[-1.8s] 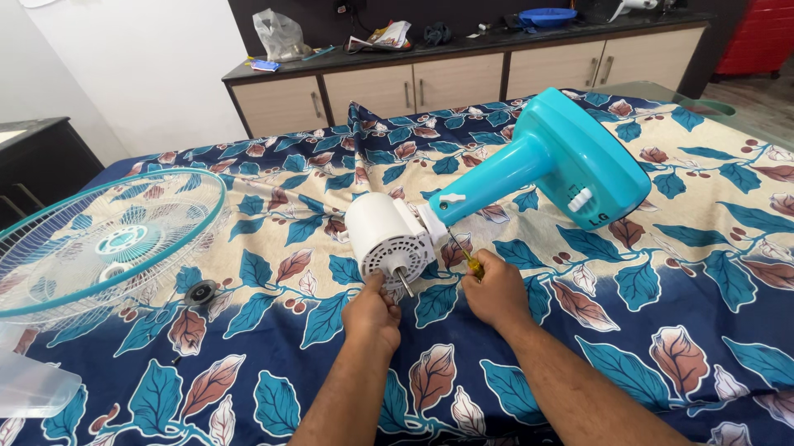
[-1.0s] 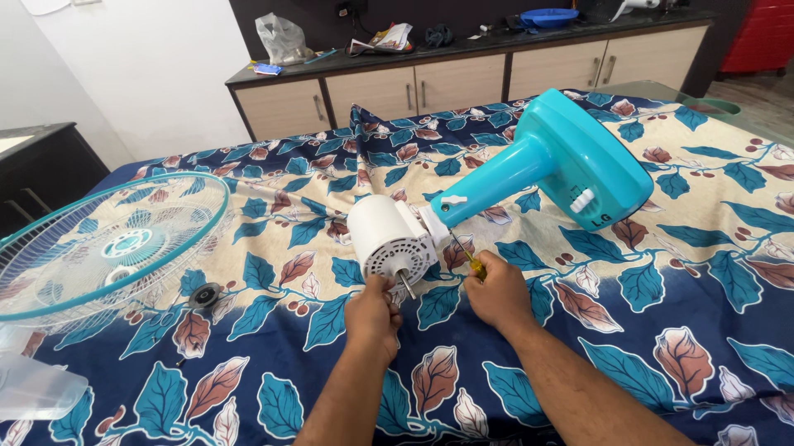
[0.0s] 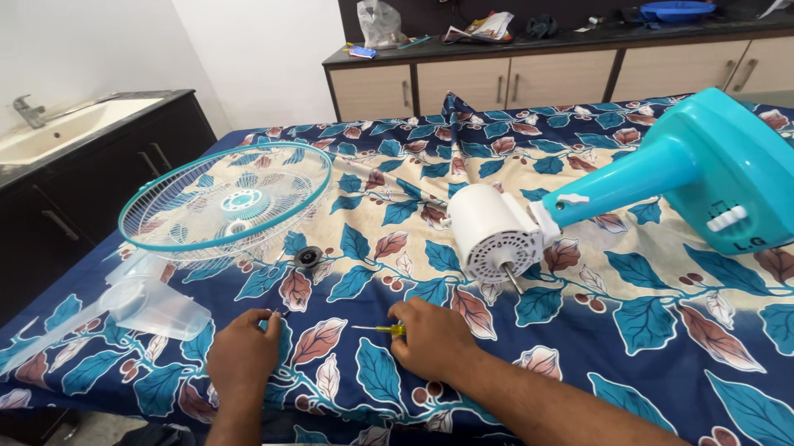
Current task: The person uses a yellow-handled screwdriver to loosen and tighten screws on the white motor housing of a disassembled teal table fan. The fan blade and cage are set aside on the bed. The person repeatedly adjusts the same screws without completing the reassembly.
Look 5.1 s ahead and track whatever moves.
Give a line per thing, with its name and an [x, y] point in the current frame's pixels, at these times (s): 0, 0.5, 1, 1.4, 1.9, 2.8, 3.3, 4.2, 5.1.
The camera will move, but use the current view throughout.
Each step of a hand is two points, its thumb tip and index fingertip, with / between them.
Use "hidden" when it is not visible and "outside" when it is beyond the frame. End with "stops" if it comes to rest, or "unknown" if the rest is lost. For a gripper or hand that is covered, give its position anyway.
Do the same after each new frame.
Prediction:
yellow-handled screwdriver: [390, 330] [393, 335] [486, 321] [523, 295] [518, 294] [515, 296] [513, 295] [519, 285] [509, 288]
left hand: [275, 316]/[267, 317] [273, 311]/[262, 308] [274, 313]/[253, 303] [322, 306]/[291, 286] [539, 345]/[516, 297] [534, 344]/[513, 292] [532, 339]/[511, 292] [498, 291]/[514, 297] [495, 286]/[508, 295]
right hand: [397, 340]/[396, 321] [403, 346]/[399, 328] [480, 352]/[483, 308] [512, 319]/[513, 304] [523, 301]/[517, 289] [516, 302]/[514, 291] [522, 299]/[511, 289] [551, 304]/[523, 291] [524, 300]/[537, 296]

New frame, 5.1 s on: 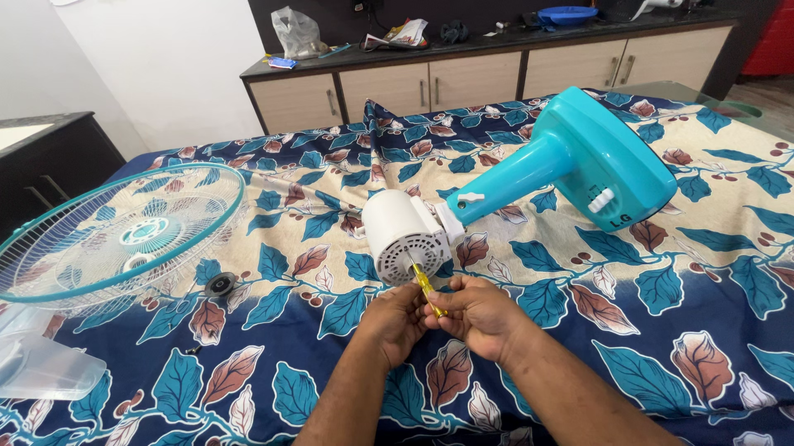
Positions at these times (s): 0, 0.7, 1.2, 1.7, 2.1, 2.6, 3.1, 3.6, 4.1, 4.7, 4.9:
yellow-handled screwdriver: [424, 282] [428, 276] [426, 272] [421, 274] [423, 271] [427, 272] [418, 264] [419, 274] [415, 284] stops
left hand: [414, 282]/[427, 289] [417, 278]/[424, 289] [415, 276]/[421, 287] [413, 280]/[425, 292] [416, 285]/[418, 294] [414, 279]/[423, 289] [414, 279]/[418, 291] [410, 281]/[423, 288] [440, 318]/[421, 268] [439, 317]/[406, 266] [437, 316]/[410, 267]
right hand: [438, 292]/[451, 286] [434, 297]/[441, 287] [428, 267]/[427, 281] [423, 265]/[420, 282] [417, 282]/[432, 287] [433, 262]/[427, 275] [420, 270]/[426, 271] [422, 279]/[418, 269] [414, 281]/[418, 270] [431, 292]/[406, 300] [427, 290]/[407, 296]

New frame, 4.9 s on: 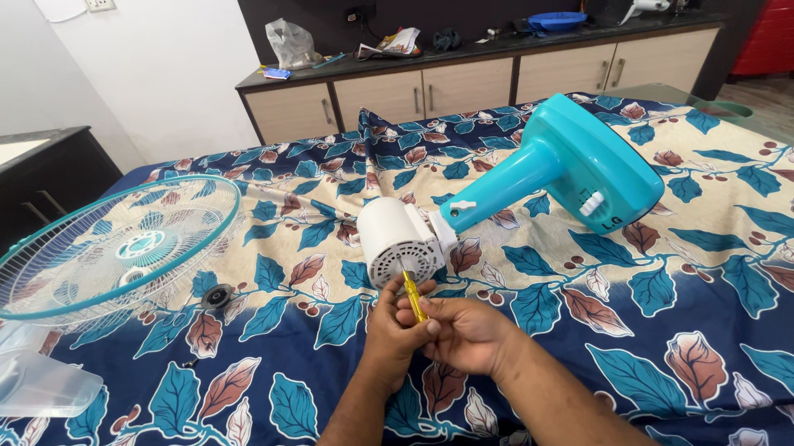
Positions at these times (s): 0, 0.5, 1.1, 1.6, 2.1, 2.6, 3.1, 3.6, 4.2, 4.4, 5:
yellow-handled screwdriver: [412, 292] [417, 287] [415, 289] [414, 290] [410, 289] [413, 278] [409, 271] [416, 272] [418, 274] [420, 273] [418, 285]
left hand: [436, 323]/[408, 274] [438, 324]/[414, 273] [431, 320]/[413, 272] [406, 294]/[426, 292] [409, 292]/[425, 292] [413, 293]/[423, 295] [409, 291]/[425, 295] [410, 290]/[421, 300] [412, 292]/[422, 297] [413, 291]/[422, 299] [406, 289]/[418, 300]
right hand: [425, 297]/[406, 303] [424, 288]/[418, 296] [431, 291]/[407, 296] [427, 293]/[416, 300] [411, 294]/[411, 305] [408, 290]/[417, 294] [419, 290]/[420, 285] [420, 282]/[425, 277] [421, 268]/[420, 285] [422, 282]/[431, 279] [422, 274]/[414, 284]

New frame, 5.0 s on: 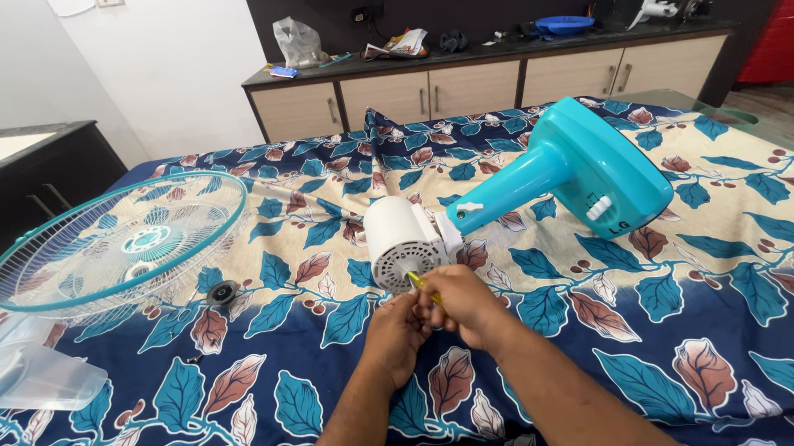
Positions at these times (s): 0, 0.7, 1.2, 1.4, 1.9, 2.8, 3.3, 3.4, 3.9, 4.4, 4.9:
yellow-handled screwdriver: [423, 286] [442, 290] [407, 300] [383, 297] [381, 264] [379, 219] [382, 222] [380, 226] [368, 283] stops
left hand: [411, 291]/[423, 302] [423, 296]/[403, 293] [412, 314]/[398, 315] [388, 308]/[373, 312] [389, 269]/[378, 259] [387, 213]/[370, 208] [382, 208]/[366, 213] [379, 210]/[364, 215] [364, 288]/[360, 284] [368, 298]/[363, 295] [370, 297]/[364, 297]
right hand: [427, 275]/[419, 285] [451, 281]/[445, 280] [428, 296]/[420, 294] [423, 304]/[417, 297] [414, 313]/[412, 282] [418, 307]/[412, 294] stops

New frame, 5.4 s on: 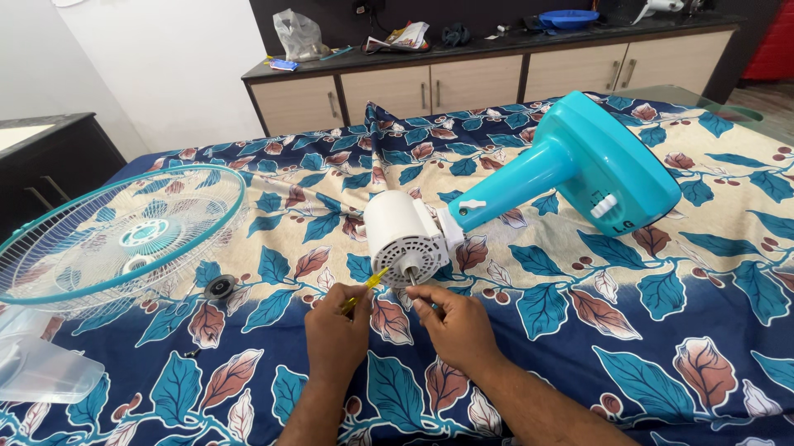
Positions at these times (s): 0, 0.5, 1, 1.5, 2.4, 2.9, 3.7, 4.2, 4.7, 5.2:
yellow-handled screwdriver: [371, 282] [371, 284] [378, 282] [378, 272] [415, 293] [453, 270] [424, 264] [440, 268] [437, 261] [432, 258]
teal table fan body with white motor housing: [516, 180] [517, 181] [518, 182] [528, 185] [522, 186] [520, 184] [528, 190] [531, 189] [526, 185] [526, 186]
left hand: [370, 292]/[363, 292] [369, 295]/[361, 293] [377, 297]/[373, 297] [376, 276]/[367, 276] [429, 321]/[412, 295] [409, 277]/[402, 289] [415, 284]/[408, 281] stops
right hand: [415, 304]/[409, 290] [416, 303]/[410, 290] [415, 305]/[412, 292] [414, 307]/[411, 295] [419, 284]/[414, 290] [444, 274]/[445, 261] [422, 267]/[423, 261] [435, 268]/[438, 263] [433, 263]/[437, 257] [431, 259]/[435, 256]

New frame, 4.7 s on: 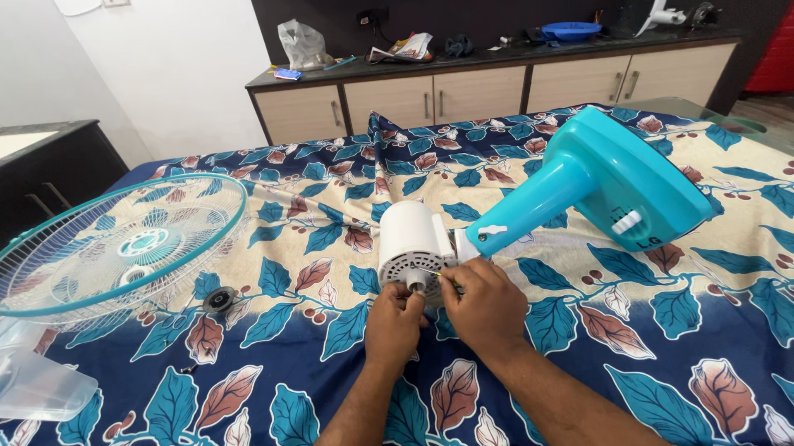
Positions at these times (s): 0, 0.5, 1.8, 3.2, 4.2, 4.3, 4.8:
yellow-handled screwdriver: [447, 278] [441, 274] [441, 311] [432, 318] [423, 306] stops
left hand: [419, 293]/[416, 295] [420, 295]/[414, 297] [433, 311]/[426, 321] [448, 360]/[431, 328] [436, 345]/[407, 293] stops
right hand: [442, 279]/[446, 274] [440, 276]/[444, 272] [437, 300]/[426, 306] [421, 300]/[425, 307] [433, 313]/[426, 318] [430, 312]/[431, 318] [427, 308]/[421, 324]

